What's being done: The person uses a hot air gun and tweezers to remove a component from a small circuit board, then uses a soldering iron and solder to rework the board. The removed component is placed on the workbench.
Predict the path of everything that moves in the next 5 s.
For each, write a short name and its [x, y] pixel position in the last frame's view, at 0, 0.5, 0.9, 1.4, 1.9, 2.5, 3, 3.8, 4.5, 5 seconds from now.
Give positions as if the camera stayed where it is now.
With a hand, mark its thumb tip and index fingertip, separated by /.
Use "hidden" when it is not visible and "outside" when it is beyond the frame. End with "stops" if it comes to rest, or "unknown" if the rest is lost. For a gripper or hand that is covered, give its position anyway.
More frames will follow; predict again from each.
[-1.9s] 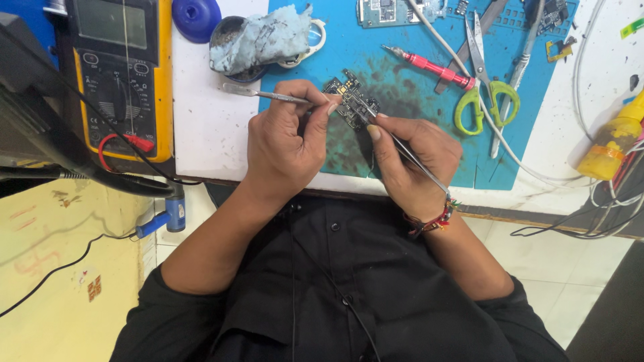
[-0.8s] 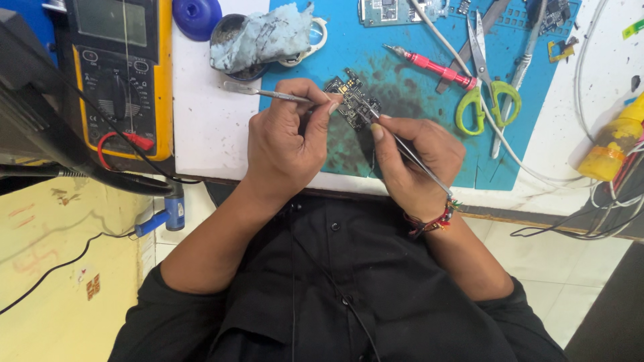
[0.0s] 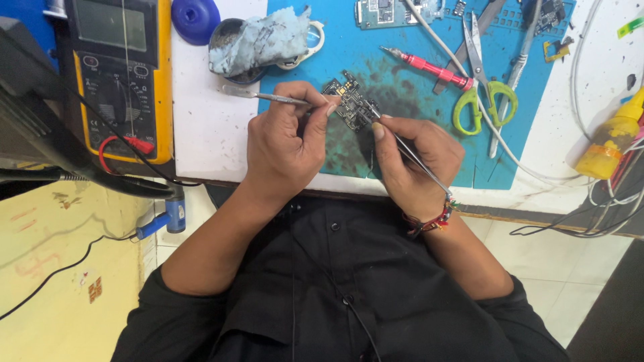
thin metal spatula tool: [276, 98] [276, 98] [275, 99] [276, 98] [276, 98] [277, 98] [277, 98] [237, 97] [307, 57] [339, 23]
metal tweezers: [404, 147] [403, 147] [403, 147] [402, 147] [402, 147] [401, 147] [401, 147] [368, 102] [389, 105] [443, 126]
left hand: [331, 104]/[318, 97] [330, 104]/[317, 98] [330, 104]/[317, 98] [330, 105]/[317, 98] [330, 104]/[319, 98] [330, 104]/[317, 97] [331, 104]/[318, 97] [296, 85]/[281, 77] [326, 71]/[318, 51] [265, 19]/outside
right hand: [378, 129]/[385, 121] [377, 129]/[383, 121] [377, 129]/[383, 121] [376, 129]/[382, 120] [374, 129]/[382, 120] [374, 129]/[382, 119] [374, 129]/[381, 119] [371, 134]/[345, 78] [355, 126]/[369, 76] [400, 107]/[453, 62]

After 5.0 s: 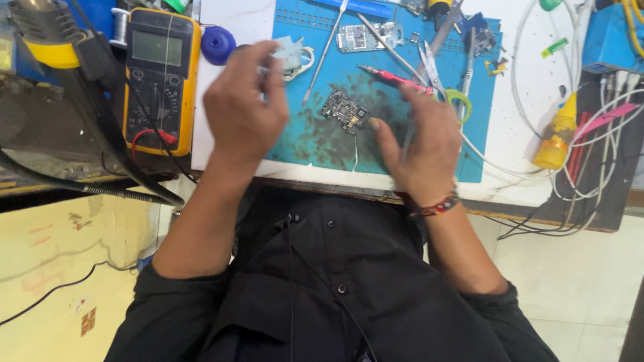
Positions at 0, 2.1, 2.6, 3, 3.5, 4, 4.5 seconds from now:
metal tweezers: [410, 134] [436, 69] stops
blue desoldering wick spool: [217, 45] hidden [154, 76] [204, 133] [291, 128] [293, 136] hidden
black soldering iron: hidden hidden hidden hidden [389, 115] [433, 120] [421, 135]
left hand: [275, 59]/[270, 43] [186, 53]/[177, 32] [177, 51]/[168, 53] [182, 129]/[194, 106] [292, 120]/[275, 105] [316, 120]/[312, 111] [306, 134]/[306, 120]

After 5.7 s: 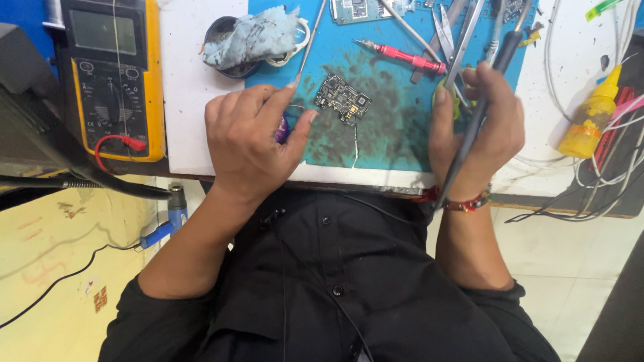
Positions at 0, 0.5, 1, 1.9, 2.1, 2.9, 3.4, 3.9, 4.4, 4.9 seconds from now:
metal tweezers: [464, 42] [456, 49] [378, 141] [339, 62] [340, 60] [338, 59] [268, 58] [305, 137] [318, 138] [317, 134]
black soldering iron: [483, 101] [477, 103] [444, 120] [455, 107] [451, 108] [451, 108] [436, 111] [416, 126] [386, 156] [385, 157]
left hand: [308, 113]/[291, 88] [266, 102]/[268, 87] [318, 136]/[342, 100] [328, 92]/[323, 75] [330, 89]/[327, 72] [327, 86]/[326, 72] [299, 74]/[283, 58] [320, 120]/[314, 116] [325, 131]/[325, 123] [324, 131]/[328, 125]
right hand: [441, 91]/[470, 69] [457, 92]/[476, 81] [416, 140]/[429, 146] [424, 123]/[445, 111] [422, 121]/[445, 109] [424, 121]/[443, 109] [427, 132]/[433, 105] [407, 135]/[416, 110] [374, 149]/[384, 141] [373, 151]/[381, 142]

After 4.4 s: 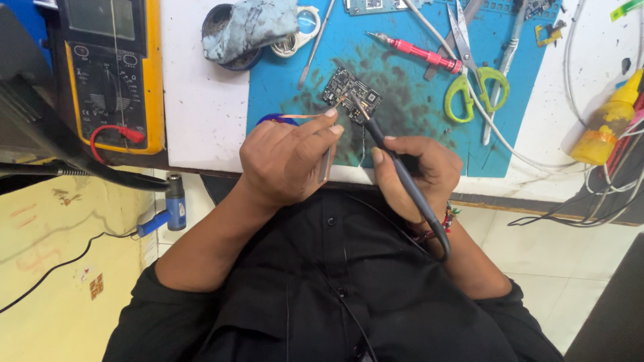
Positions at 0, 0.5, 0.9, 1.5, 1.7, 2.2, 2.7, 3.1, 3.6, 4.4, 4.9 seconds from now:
metal tweezers: [327, 156] [330, 158] [330, 161] [324, 160] [326, 158] [327, 158] [320, 160] [318, 157] [310, 145] [303, 141] [303, 143]
black soldering iron: [392, 159] [392, 160] [391, 160] [379, 167] [391, 162] [389, 160] [389, 161] [388, 161] [387, 161] [387, 167] [387, 167]
left hand: [330, 131]/[331, 126] [329, 131]/[334, 128] [328, 134]/[336, 129] [335, 136]/[333, 130] [333, 135]/[333, 129] [335, 135]/[334, 130] [330, 135]/[331, 129] [330, 134]/[331, 128] [329, 128]/[323, 122] stops
right hand: [380, 150]/[391, 143] [379, 152]/[389, 144] [377, 151]/[387, 146] [367, 158]/[374, 152] [377, 154]/[385, 147] [378, 153]/[385, 146] [377, 152]/[384, 146] stops

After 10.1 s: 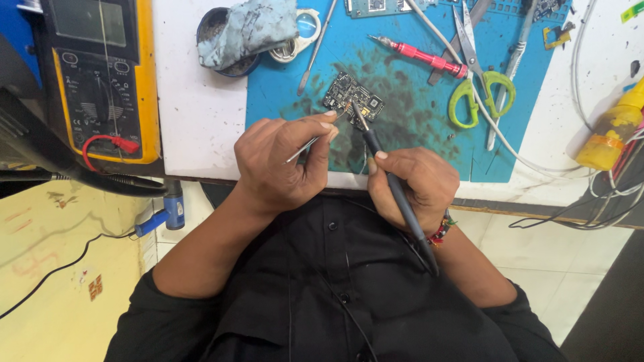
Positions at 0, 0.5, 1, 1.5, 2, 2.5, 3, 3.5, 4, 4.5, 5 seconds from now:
metal tweezers: [303, 149] [300, 143] [299, 142] [299, 143] [302, 145] [304, 142] [304, 146] [302, 146] [283, 144] stops
black soldering iron: [387, 171] [385, 174] [386, 171] [385, 172] [386, 171] [386, 170] [386, 173] [392, 172] [401, 129] [411, 117] [502, 103]
red precision screwdriver: [423, 56] [423, 56] [423, 56] [423, 56] [423, 56] [423, 56] [423, 56] [423, 56] [423, 56] [421, 83] [477, 13]
left hand: [331, 127]/[320, 124] [330, 123]/[318, 118] [329, 122]/[316, 118] [330, 125]/[317, 120] [331, 128]/[318, 123] [331, 126]/[320, 119] [331, 128]/[321, 122] [330, 127]/[318, 121] [318, 120]/[303, 121] stops
right hand: [376, 163]/[382, 157] [374, 163]/[381, 159] [373, 161]/[380, 156] [373, 162]/[380, 158] [373, 162]/[380, 157] [373, 162]/[380, 156] [374, 163]/[382, 159] [378, 162]/[388, 158] [362, 142]/[388, 110] [383, 123]/[400, 98] [494, 96]/[507, 53]

